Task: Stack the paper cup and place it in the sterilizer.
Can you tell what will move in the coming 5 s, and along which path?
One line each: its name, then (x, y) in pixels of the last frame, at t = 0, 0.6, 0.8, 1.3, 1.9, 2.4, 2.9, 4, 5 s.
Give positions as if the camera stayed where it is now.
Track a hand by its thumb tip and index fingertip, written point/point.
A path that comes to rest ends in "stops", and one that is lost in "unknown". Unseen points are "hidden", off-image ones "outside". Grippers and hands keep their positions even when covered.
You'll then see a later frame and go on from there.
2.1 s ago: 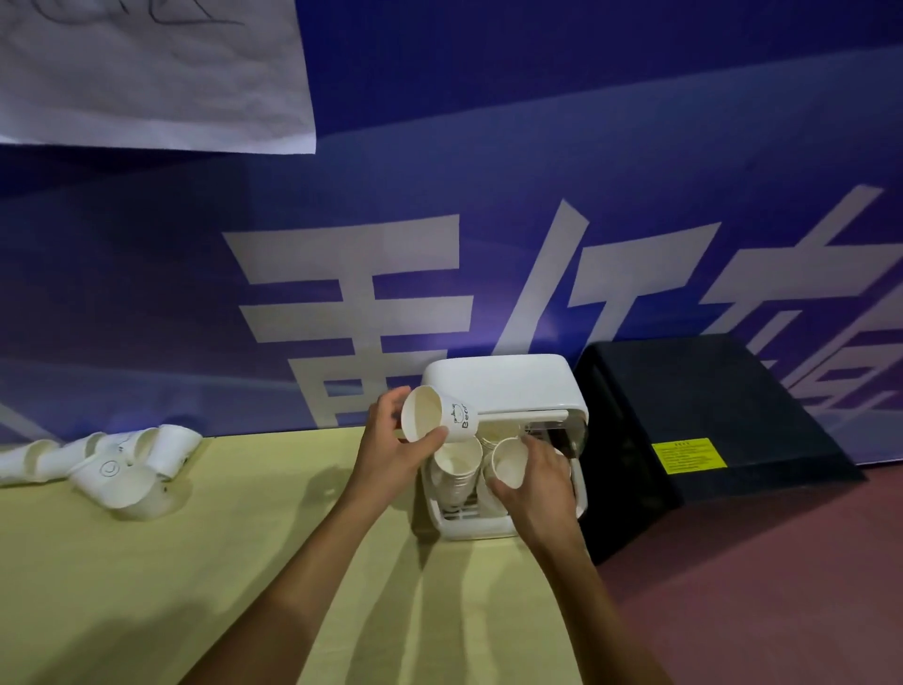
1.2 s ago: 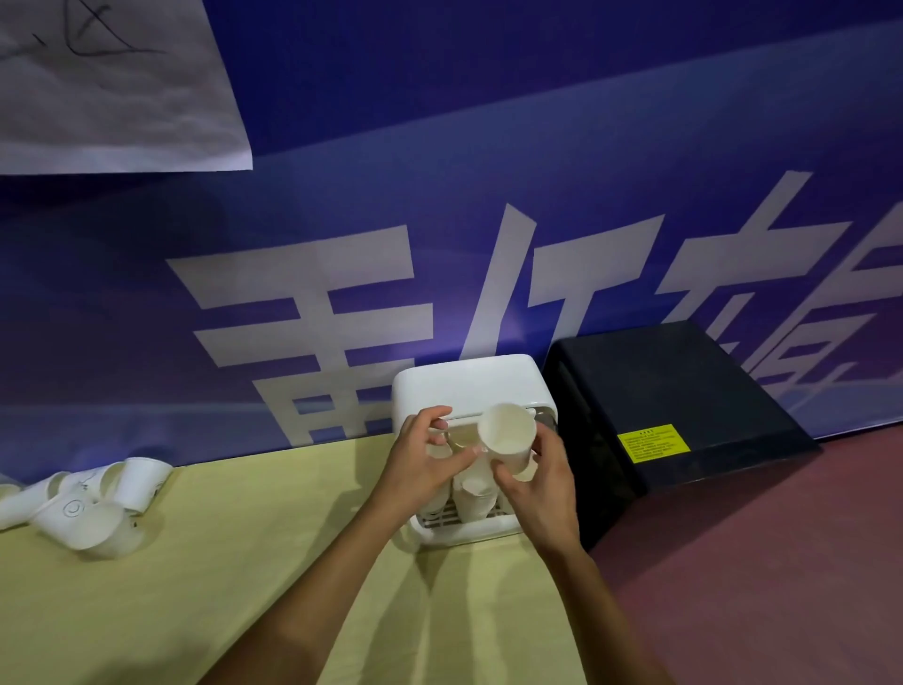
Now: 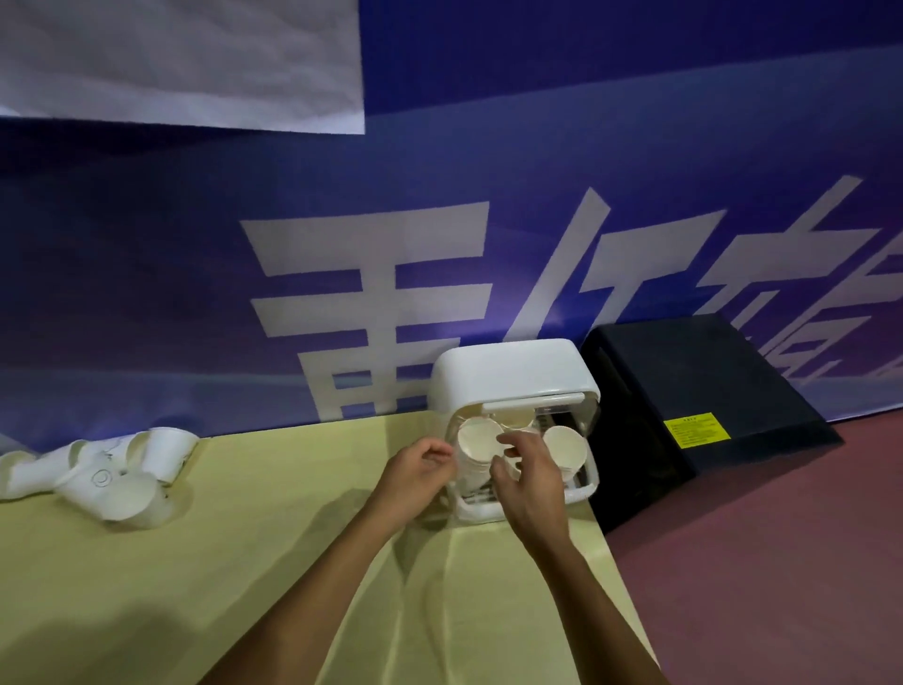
white paper cup with smiley print: (90, 480) (90, 480) (90, 480) (87, 480) (86, 471) (274, 434) (462, 420) (484, 428) (487, 430)
white paper cup: (137, 501) (137, 501) (137, 501) (139, 497) (177, 472) (336, 441) (544, 412) (535, 432) (521, 455)
left hand: (458, 461)/(456, 452) (185, 576)/(173, 570) (120, 554)/(113, 554) (100, 480)/(74, 490) (93, 474)/(62, 462) (279, 445)/(250, 423) (485, 434)/(443, 402) (505, 438)/(470, 403) (510, 441)/(474, 404)
right hand: (496, 461)/(497, 444) (212, 540)/(225, 495) (167, 539)/(193, 491) (104, 526)/(150, 480) (138, 494)/(180, 449) (304, 460)/(338, 418) (523, 425)/(565, 383) (524, 446)/(551, 406) (515, 468)/(537, 429)

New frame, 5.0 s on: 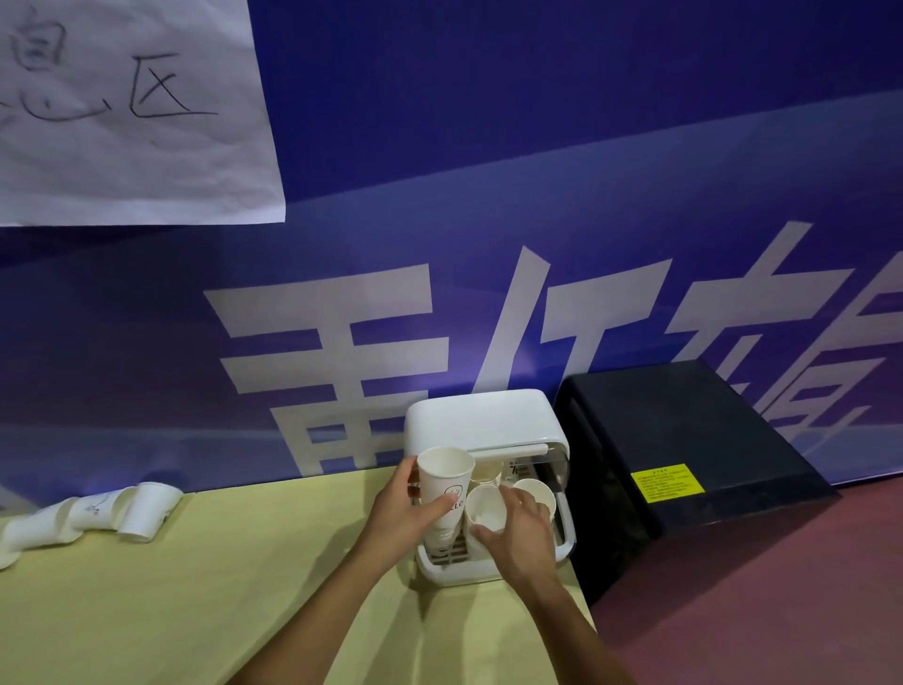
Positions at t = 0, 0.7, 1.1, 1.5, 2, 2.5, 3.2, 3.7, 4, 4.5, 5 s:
white paper cup: (487, 510) (536, 476) (540, 494) (530, 501) (535, 500) (535, 500) (535, 500) (535, 500) (535, 500) hidden hidden
white paper cup with dark print: (102, 510) (102, 510) (102, 510) (102, 510) (102, 510) (102, 510) (108, 512) (154, 488) (229, 471) (407, 475) (474, 478)
white paper cup with blue logo: (148, 511) (148, 511) (148, 511) (148, 511) (148, 511) (148, 511) (150, 509) (204, 480) (280, 464) (466, 458) (550, 488)
left hand: (457, 493)/(427, 456) (498, 512)/(478, 471) (482, 504)/(478, 486) (458, 500)/(456, 484) (331, 538)/(327, 524) (111, 566)/(108, 543) (107, 529)/(118, 489) (163, 500)/(143, 475) (237, 486)/(213, 455) (419, 494)/(395, 450) (492, 502)/(462, 459)
right hand: (474, 523)/(501, 482) (521, 490)/(549, 463) (527, 509)/(553, 478) (520, 520)/(548, 484) (343, 512)/(344, 498) (146, 544)/(173, 528) (135, 522)/(183, 508) (187, 502)/(230, 482) (267, 491)/(299, 463) (453, 474)/(469, 444) (526, 506)/(555, 480)

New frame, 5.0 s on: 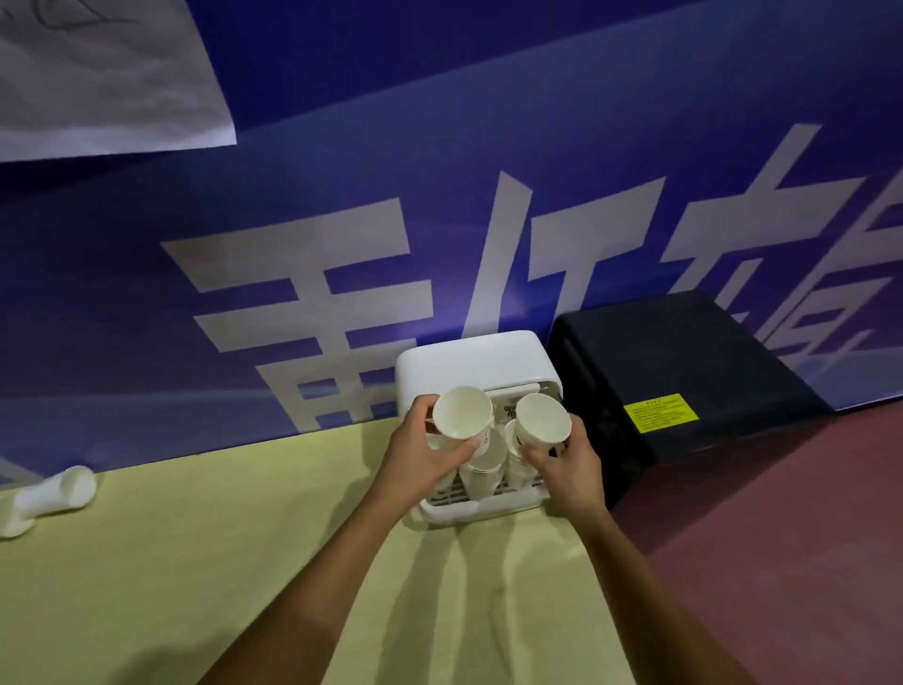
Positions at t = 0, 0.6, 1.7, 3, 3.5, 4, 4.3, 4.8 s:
white paper cup with dark print: (461, 419) (474, 423) (484, 445) stops
white paper cup with blue logo: (540, 425) (527, 437) (536, 424) (521, 432) stops
white paper cup with dark print: (11, 518) (11, 518) (11, 518) (11, 518) (11, 518) (11, 518) (14, 517) (30, 489)
white paper cup with blue logo: (56, 493) (56, 493) (56, 493) (56, 493) (56, 493) (56, 493) (56, 495) (69, 465)
left hand: (480, 441)/(449, 402) (491, 445)/(467, 401) (488, 437)/(494, 408) (377, 450)/(373, 430) (29, 556)/(25, 519) outside outside (15, 510)/(1, 472)
right hand: (517, 444)/(546, 417) (511, 450)/(556, 413) (515, 434)/(548, 399) (382, 449)/(389, 424) (88, 518)/(108, 472) (15, 522)/(30, 478) (57, 512)/(72, 470) (49, 486)/(89, 441)

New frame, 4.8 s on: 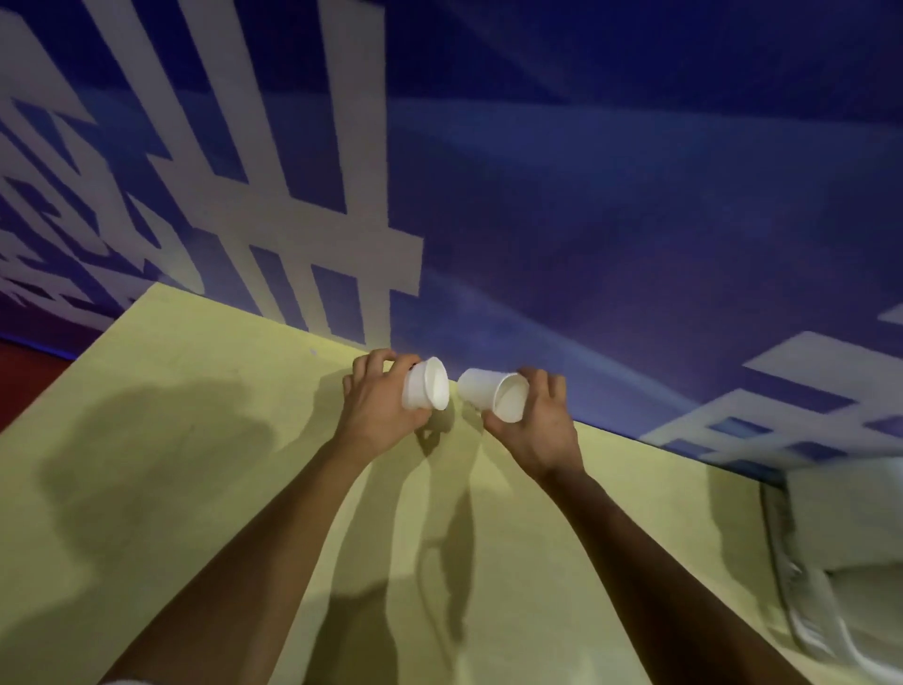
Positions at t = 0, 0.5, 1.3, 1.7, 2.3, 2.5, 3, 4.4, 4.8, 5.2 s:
white paper cup with dark print: (425, 386) (732, 491) outside outside outside outside outside hidden hidden hidden
white paper cup with blue logo: (494, 393) (857, 548) outside outside outside outside outside hidden hidden hidden
left hand: (428, 411)/(418, 359) (758, 544)/(717, 463) outside outside outside outside outside/(890, 580) outside/(882, 576) outside/(884, 574) outside/(873, 571)
right hand: (483, 412)/(520, 376) (853, 576)/(896, 510) outside outside outside outside outside outside outside outside

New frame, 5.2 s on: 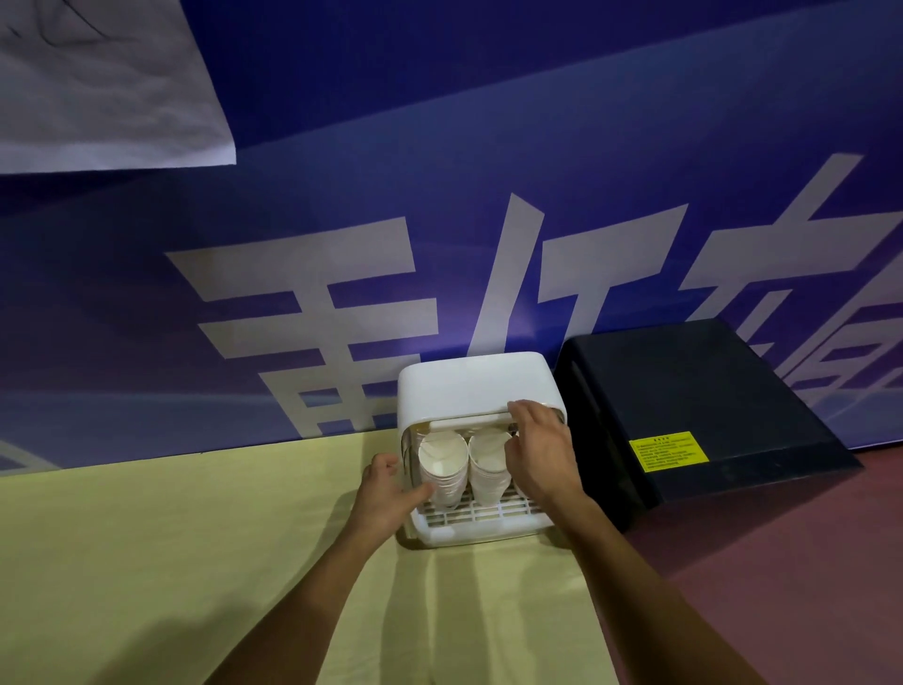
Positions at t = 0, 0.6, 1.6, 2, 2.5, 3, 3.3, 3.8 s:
clear sterilizer lid with white handle: (480, 421) (482, 441) (481, 448) (482, 456) (482, 463) (480, 465) (481, 458) (481, 476)
left hand: (436, 487)/(397, 460) (450, 477)/(403, 439) (451, 475)/(410, 431) (446, 480)/(420, 434) (452, 495)/(422, 434) (449, 495)/(419, 436) (447, 485)/(419, 431) (457, 506)/(423, 436)
right hand: (518, 439)/(511, 403) (513, 458)/(508, 435) (494, 455)/(487, 438) (492, 468)/(488, 451) (498, 492)/(489, 465) (502, 497)/(491, 475) (499, 483)/(489, 458) (501, 513)/(492, 497)

